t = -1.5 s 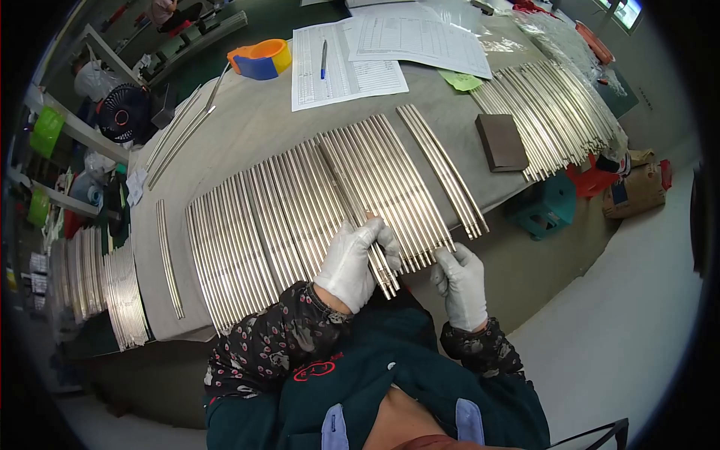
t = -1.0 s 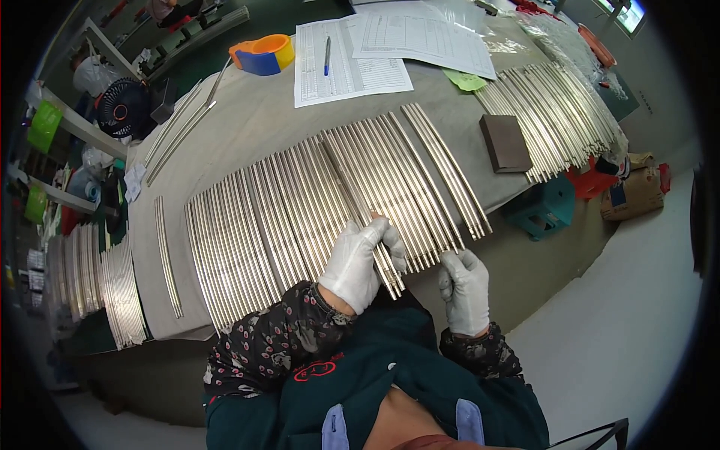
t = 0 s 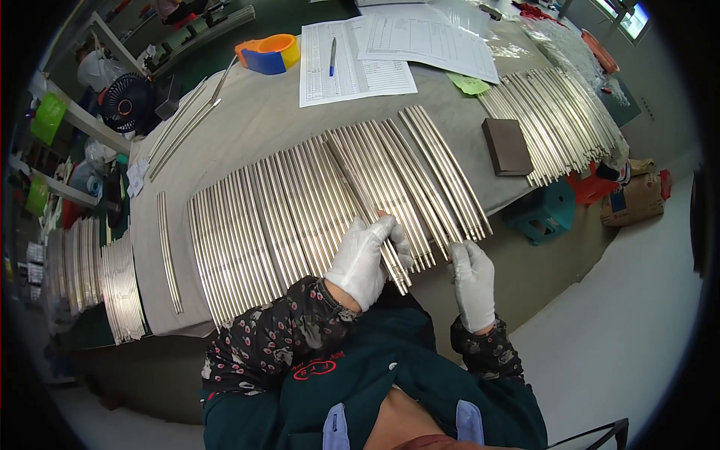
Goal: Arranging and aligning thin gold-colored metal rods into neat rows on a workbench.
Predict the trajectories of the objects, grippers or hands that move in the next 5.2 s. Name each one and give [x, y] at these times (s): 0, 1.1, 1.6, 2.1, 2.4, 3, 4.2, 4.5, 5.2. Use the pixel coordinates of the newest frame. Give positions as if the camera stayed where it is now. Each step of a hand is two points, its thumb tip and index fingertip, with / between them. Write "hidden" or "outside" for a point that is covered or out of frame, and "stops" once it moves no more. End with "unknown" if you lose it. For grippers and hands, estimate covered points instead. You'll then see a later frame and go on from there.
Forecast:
bundle of thin gold metal rods: [367, 210] [357, 213] [356, 217] [360, 218] [355, 211] [344, 220] [347, 220] [349, 219] [318, 219]
thin gold metal rod: hidden hidden hidden hidden hidden [403, 190] [414, 181] stops
left hand: [392, 218]/[389, 218] [387, 221]/[382, 233] [388, 226]/[384, 232] [400, 224]/[402, 223] [377, 226]/[379, 223] [367, 243]/[375, 242] [375, 244]/[371, 239] [377, 238]/[374, 236] [343, 233]/[339, 251]
right hand: [455, 244]/[447, 260] [438, 265]/[438, 276] [441, 265]/[445, 275] [424, 261]/[425, 276] [456, 243]/[443, 260] [422, 258]/[417, 274] [418, 248]/[417, 263] [416, 256]/[410, 277] [398, 289]/[412, 288]

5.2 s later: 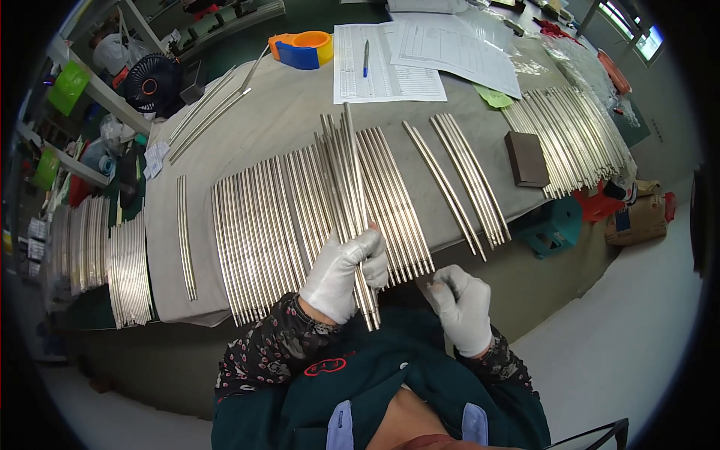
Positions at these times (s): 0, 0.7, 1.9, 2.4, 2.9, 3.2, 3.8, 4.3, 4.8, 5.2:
bundle of thin gold metal rods: [352, 214] [335, 222] [335, 224] [341, 222] [345, 224] [331, 229] [318, 230] stops
thin gold metal rod: [409, 197] [418, 183] stops
thin gold metal rod: hidden hidden hidden hidden hidden hidden [375, 205] [372, 200] [365, 202] [360, 199]
left hand: [375, 229]/[370, 247] [352, 226]/[355, 242] [359, 225]/[353, 247] [362, 226]/[371, 233] [366, 236]/[370, 234] [351, 245]/[355, 238] [339, 243]/[339, 233] stops
right hand: [422, 287]/[433, 287] [453, 241]/[434, 263] [418, 255]/[419, 275] [409, 260]/[411, 287] [365, 298]/[384, 303] [382, 317]/[393, 303] [418, 263]/[412, 279] [398, 270]/[399, 279] [395, 273]/[399, 272] [398, 271]/[407, 278]

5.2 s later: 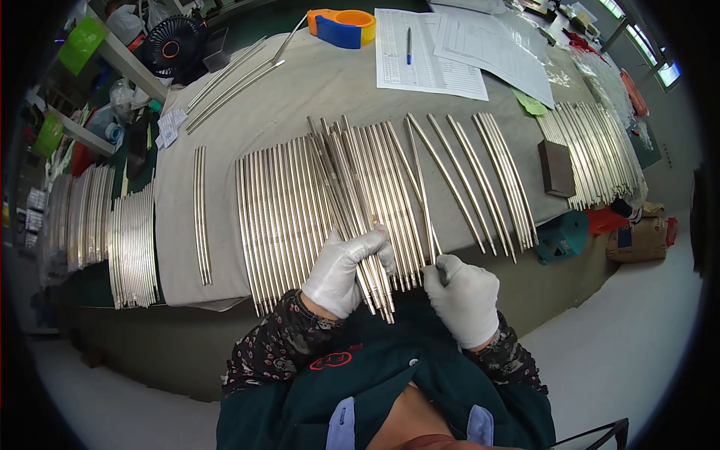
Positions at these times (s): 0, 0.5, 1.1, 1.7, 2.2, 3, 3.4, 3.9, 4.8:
bundle of thin gold metal rods: [357, 219] [356, 218] [355, 217] [355, 216] [355, 217] [360, 218] [352, 218] [336, 215] [161, 240]
thin gold metal rod: [417, 190] [417, 190] [449, 181] stops
left hand: [383, 234]/[380, 225] [383, 235]/[382, 226] [384, 234]/[381, 226] [381, 237]/[378, 227] [380, 227]/[384, 227] [389, 225]/[383, 218] [394, 226]/[383, 217] [403, 220]/[409, 223] [192, 261]/[180, 239]
right hand: [432, 268]/[441, 275] [425, 271]/[432, 274] [430, 264]/[413, 277] [425, 260]/[416, 278] [426, 264]/[421, 291] [399, 284]/[406, 281] [404, 280]/[411, 265] [406, 294]/[410, 262] [435, 229]/[433, 220]

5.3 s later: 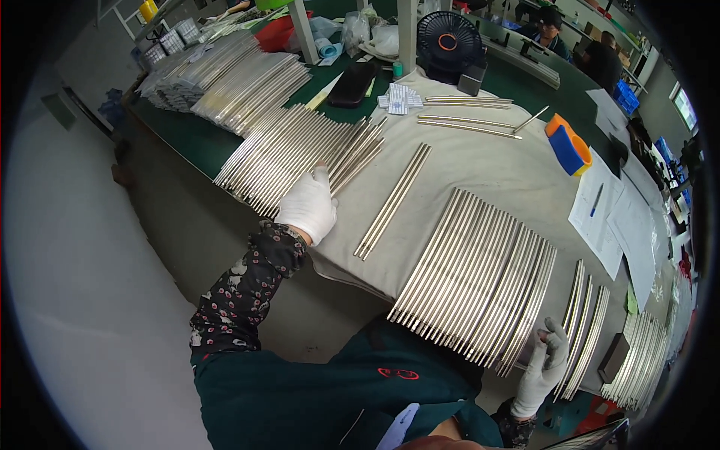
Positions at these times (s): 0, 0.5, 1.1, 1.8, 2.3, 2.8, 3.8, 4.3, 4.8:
bundle of thin gold metal rods: [341, 174] [353, 187] [360, 180] [347, 190] stops
bundle of thin gold metal rods: hidden hidden hidden hidden [521, 312] [524, 314] [487, 297] [480, 285] [481, 295]
left hand: [331, 203]/[316, 168] [354, 223]/[333, 177] [348, 229]/[362, 210] [448, 378]/[497, 345] [452, 375]/[501, 346] [496, 352]/[505, 330] [484, 322]/[485, 319] [484, 313]/[479, 305] [484, 325]/[476, 317]
right hand: [541, 343]/[543, 338] [543, 347]/[544, 342] [528, 354]/[535, 348] [483, 375]/[512, 344] [497, 362]/[502, 348] [499, 364]/[508, 351] [476, 364]/[491, 354] [467, 364]/[484, 348] [465, 369]/[488, 357]

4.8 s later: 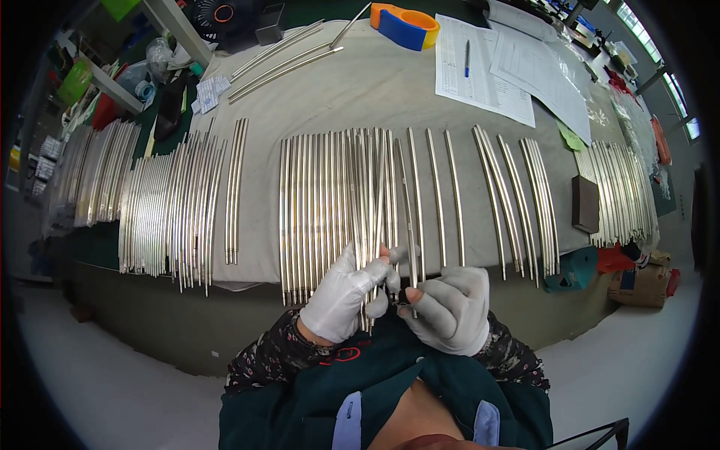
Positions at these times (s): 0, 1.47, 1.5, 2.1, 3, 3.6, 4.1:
bundle of thin gold metal rods: [368, 228] [329, 229] [327, 229] [339, 230] [283, 221] [302, 230] [257, 228]
left hand: [387, 258]/[381, 251] [362, 261]/[362, 247] [359, 258]/[359, 244] [365, 261]/[364, 245] [309, 259]/[308, 231] [319, 256]/[321, 234] [283, 261]/[279, 230]
right hand: [401, 310]/[408, 291] [390, 301]/[387, 286] [387, 298]/[381, 283] [384, 302]/[380, 297] [371, 300]/[362, 289] [329, 313]/[318, 311] [348, 314]/[346, 293]

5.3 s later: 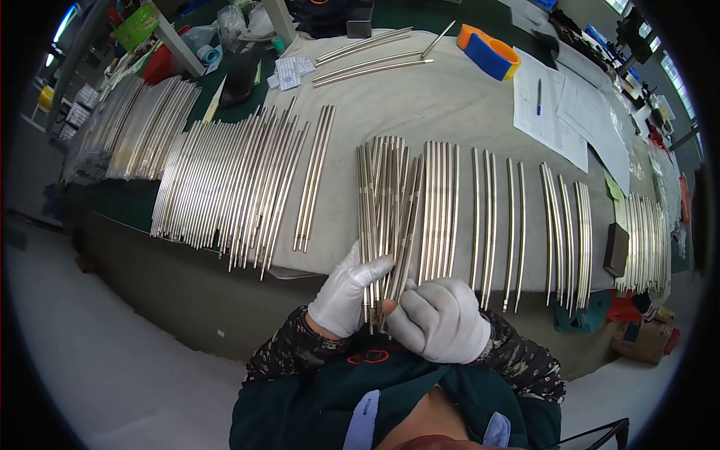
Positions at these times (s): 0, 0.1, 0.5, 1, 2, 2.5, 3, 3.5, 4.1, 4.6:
bundle of thin gold metal rods: [385, 236] [386, 237] [333, 199] [232, 179] [234, 188] hidden hidden hidden hidden hidden
few thin gold metal rods: hidden hidden [370, 221] [370, 221] [370, 221] [370, 221] [368, 221] [366, 221] [368, 227] [252, 178]
left hand: [390, 256]/[398, 244] [399, 260]/[403, 242] [348, 250]/[339, 207] [231, 203]/[220, 185] [237, 209]/[211, 175] [361, 314]/[371, 270] [358, 296]/[360, 271] [354, 311]/[358, 269] [376, 257]/[363, 238] [262, 216]/[258, 203]
right hand: [397, 310]/[393, 305] [400, 319]/[394, 308] [418, 310]/[412, 306] [435, 301]/[429, 295] [445, 299]/[441, 281] [423, 325]/[427, 286] [378, 307]/[377, 293] [371, 314]/[378, 308] [377, 327]/[365, 319] [423, 307]/[417, 307]

